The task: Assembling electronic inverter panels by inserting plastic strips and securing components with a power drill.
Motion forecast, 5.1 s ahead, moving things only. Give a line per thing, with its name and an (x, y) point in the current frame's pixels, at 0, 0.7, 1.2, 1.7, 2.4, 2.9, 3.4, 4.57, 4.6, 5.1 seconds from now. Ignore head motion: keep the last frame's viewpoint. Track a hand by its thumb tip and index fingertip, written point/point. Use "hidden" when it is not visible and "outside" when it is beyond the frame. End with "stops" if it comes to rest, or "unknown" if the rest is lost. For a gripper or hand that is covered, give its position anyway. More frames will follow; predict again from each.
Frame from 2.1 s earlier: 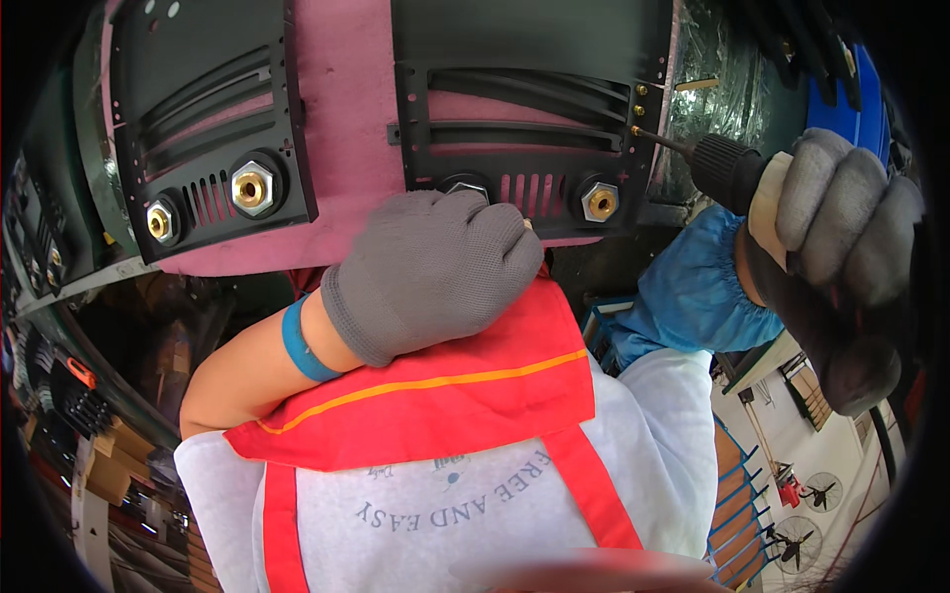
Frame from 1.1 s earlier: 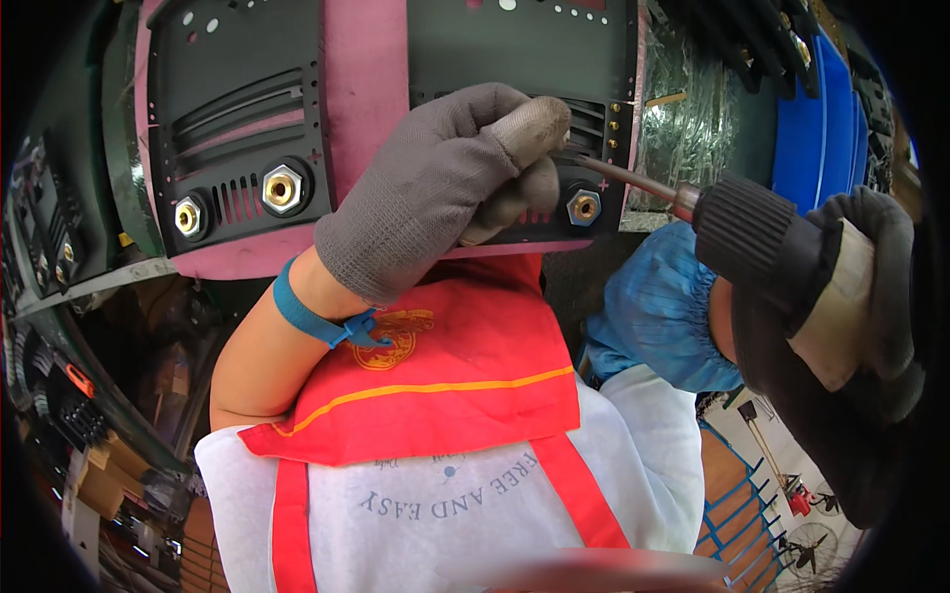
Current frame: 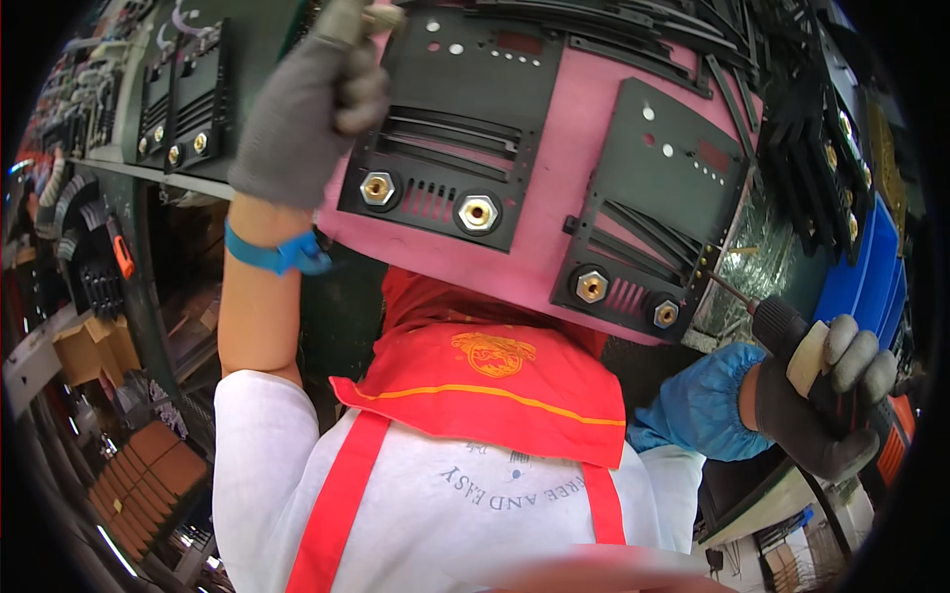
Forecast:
orange and black power drill: (816, 363) (815, 355) (804, 397) (795, 390) (782, 348) (769, 331) (747, 350) (707, 254) (705, 250) (710, 230)
black inverter panel with brass sockets: (650, 208) (650, 208) (650, 208) (650, 208) (636, 228) (631, 232) (638, 237) (625, 171) stops
small brass screw: hidden hidden hidden hidden (699, 287) (687, 290) (677, 291) hidden hidden hidden
left hand: (340, 12)/(386, 33) (432, 31)/(469, 36) (641, 219)/(651, 259) (657, 225)/(666, 284) (581, 318)/(594, 312) (564, 322)/(592, 311) (562, 327)/(589, 320) (450, 149)/(501, 168) (448, 147)/(497, 176) (438, 130)/(487, 134)
right hand: (861, 451)/(862, 409) (865, 441)/(861, 387) (834, 515)/(841, 453) (825, 526)/(832, 466) (816, 450)/(812, 405) (800, 441)/(794, 401) (770, 469)/(772, 424) (780, 516)/(834, 412) (779, 517)/(835, 410) (788, 518)/(848, 374)

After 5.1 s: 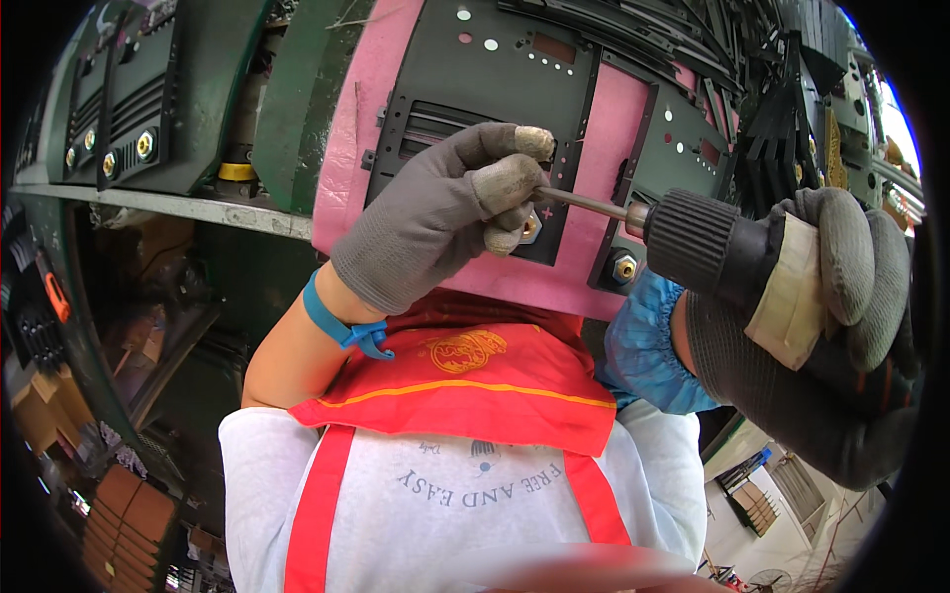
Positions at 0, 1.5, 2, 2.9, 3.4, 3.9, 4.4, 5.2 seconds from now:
orange and black power drill: (784, 282) (737, 158) (703, 136) (691, 119) (689, 115) (687, 119) (692, 122) (690, 158)
black inverter panel with brass sockets: (482, 111) (474, 128) (475, 129) (490, 150) (495, 151) (492, 151) (499, 157) (476, 143)
small brass screw: hidden (580, 139) (568, 138) (563, 142) (561, 146) (561, 150) (563, 150) (564, 158)
left hand: (522, 146)/(544, 148) (433, 261)/(453, 233) (431, 256)/(439, 236) (501, 125)/(507, 73) (506, 136)/(511, 84) (510, 129)/(505, 87) (515, 129)/(503, 95) (497, 128)/(525, 81)
right hand: (836, 433)/(856, 367) (813, 267)/(805, 190) (795, 210)/(773, 135) (794, 159)/(751, 79) (798, 127)/(742, 46) (800, 138)/(737, 49) (807, 144)/(733, 48) (838, 190)/(758, 99)

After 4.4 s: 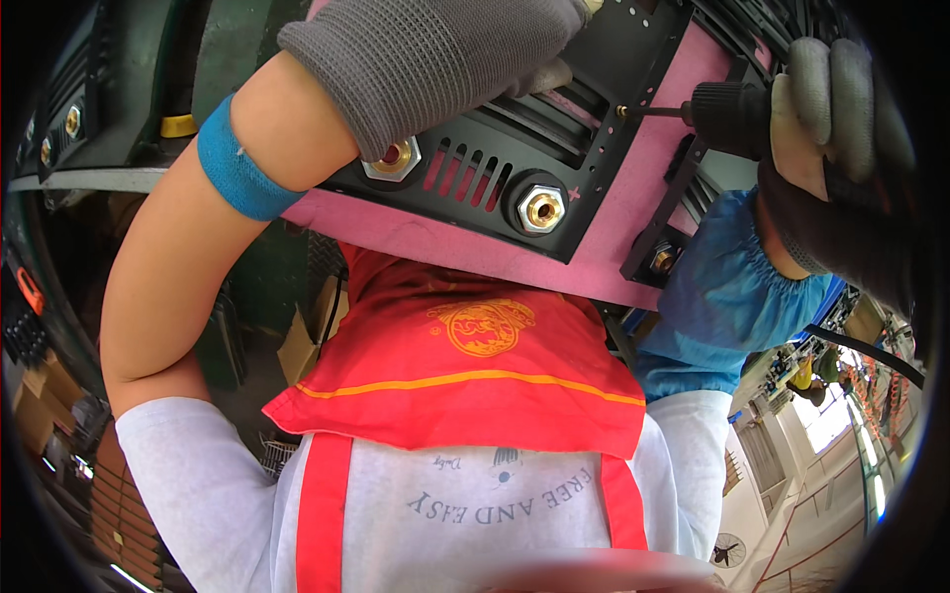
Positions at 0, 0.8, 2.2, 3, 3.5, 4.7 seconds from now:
orange and black power drill: (802, 136) (805, 196) (816, 183) hidden hidden (851, 241)
black inverter panel with brass sockets: (520, 96) (494, 77) (521, 70) (797, 95) (797, 95) (536, 76)
small brass screw: (622, 111) (645, 140) (666, 140) hidden hidden (700, 163)
left hand: (549, 66)/(535, 19) (523, 61)/(569, 6) (407, 210)/(437, 195) (800, 251)/(790, 80) unknown

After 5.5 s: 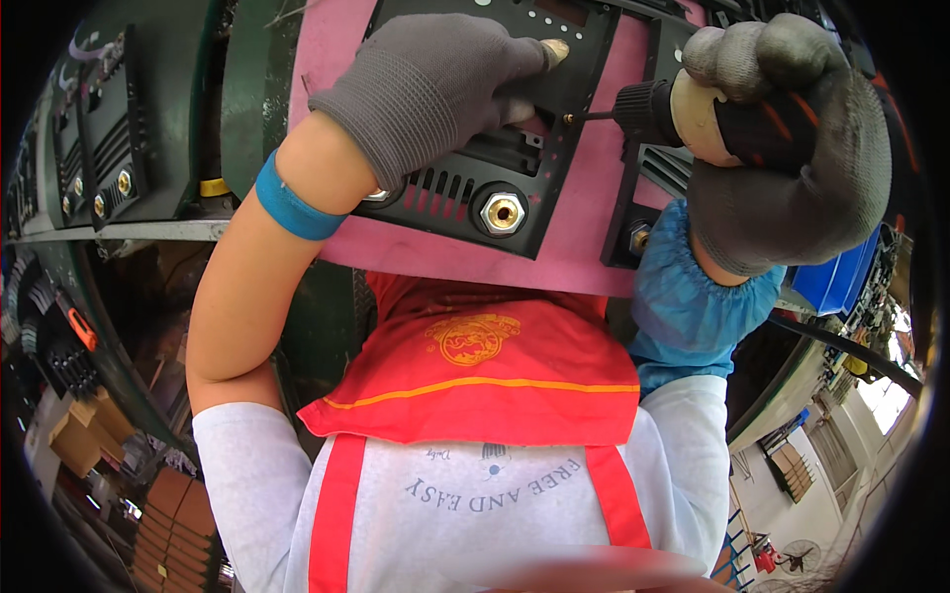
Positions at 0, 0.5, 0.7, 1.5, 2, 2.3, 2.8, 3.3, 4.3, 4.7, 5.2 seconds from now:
orange and black power drill: (742, 126) (740, 119) (768, 124) (737, 115) (729, 109) (741, 116) (756, 119) (810, 172) (729, 111) (729, 115) (780, 172)
black inverter panel with brass sockets: (482, 111) (482, 112) (480, 111) (482, 113) (480, 117) (479, 115) (477, 104) (455, 105) (471, 116) (470, 98) (478, 115)
small brass screw: (568, 119) (568, 118) (566, 119) (565, 119) (564, 120) (566, 122) hidden hidden hidden (569, 126) (588, 141)
left hand: (509, 109)/(541, 54) (526, 111)/(558, 51) (523, 111)/(549, 53) (522, 108)/(541, 62) (528, 103)/(554, 55) (525, 104)/(542, 62) (561, 127)/(560, 101) (565, 123)/(554, 109) (562, 129)/(579, 101) (368, 56)/(332, 80) (389, 79)/(364, 103)
right hand: (842, 112)/(770, 34) (850, 118)/(789, 32) (874, 134)/(830, 47) (841, 107)/(782, 24) (833, 102)/(774, 21) (844, 111)/(789, 29) (842, 126)/(793, 40) (878, 192)/(862, 105) (842, 119)/(776, 68) (840, 117)/(771, 76) (893, 197)/(833, 140)

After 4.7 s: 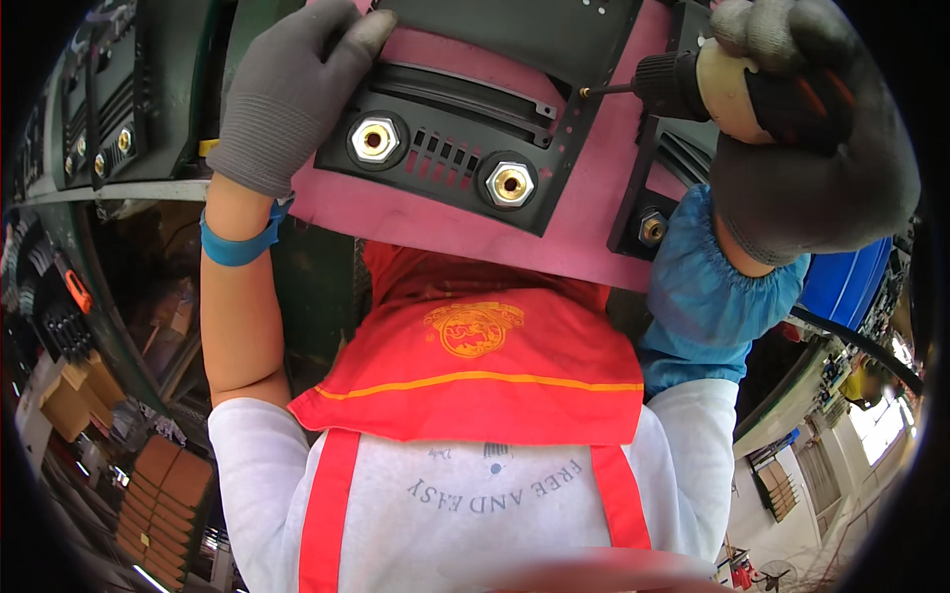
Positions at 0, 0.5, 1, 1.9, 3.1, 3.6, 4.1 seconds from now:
orange and black power drill: (757, 96) (809, 162) (881, 217) (864, 344) hidden hidden hidden
black inverter panel with brass sockets: (482, 67) (490, 83) (445, 89) (461, 65) (407, 80) (183, 159) (199, 165)
black curved plastic strip: hidden (474, 73) (474, 73) (474, 73) (553, 84) outside outside
small brass screw: (585, 92) (605, 111) (717, 128) (641, 215) hidden hidden hidden
left hand: (378, 16)/(339, 41) (398, 39)/(371, 65) (348, 45)/(324, 63) (605, 202)/(629, 157) (264, 146)/(263, 174) (154, 240)/(185, 249) (172, 247)/(204, 250)

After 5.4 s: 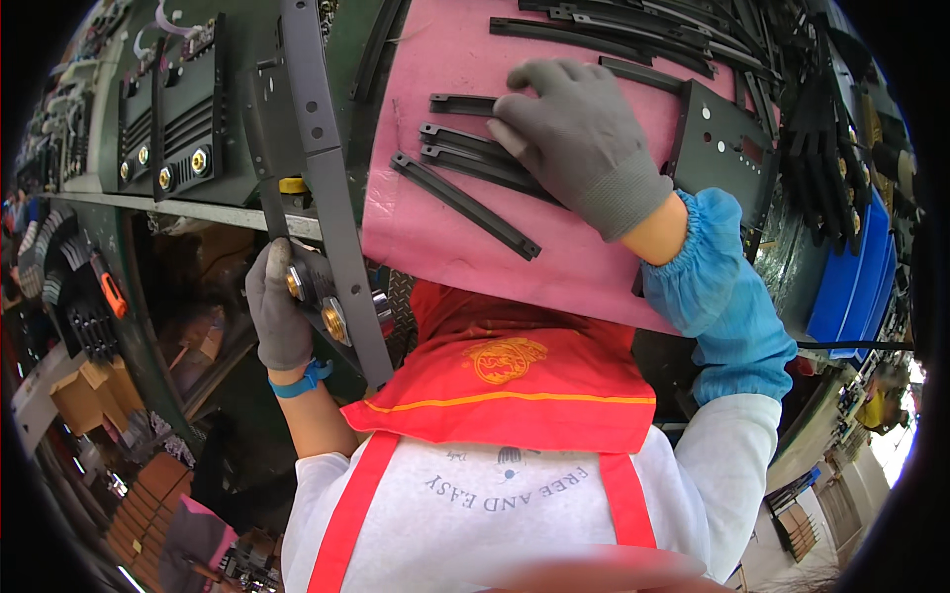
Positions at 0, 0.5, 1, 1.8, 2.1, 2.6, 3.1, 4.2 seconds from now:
orange and black power drill: hidden hidden hidden (870, 298) (867, 318) (847, 292) (804, 310) (770, 219)
black inverter panel with brass sockets: (304, 185) (354, 173) (461, 191) (491, 153) stops
black curved plastic strip: (482, 147) (455, 174) (487, 174) stops
black curved plastic strip: (490, 170) (455, 190) (483, 187) stops
black curved plastic strip: (482, 105) (455, 158) (495, 159) stops
left hand: (278, 255)/(310, 243) (291, 236)/(318, 253) (338, 223)/(341, 252) (337, 202)/(364, 181) (511, 231)/(541, 188) (542, 192)/(567, 181) (582, 184)/(603, 223) (479, 283)/(478, 262)
right hand: (509, 130)/(517, 111) (506, 229)/(484, 167) (811, 211)/(818, 156) (725, 240)/(742, 192) (823, 319)/(840, 263) (867, 426)/(888, 376) (859, 452)/(872, 391) (882, 265)/(829, 184)

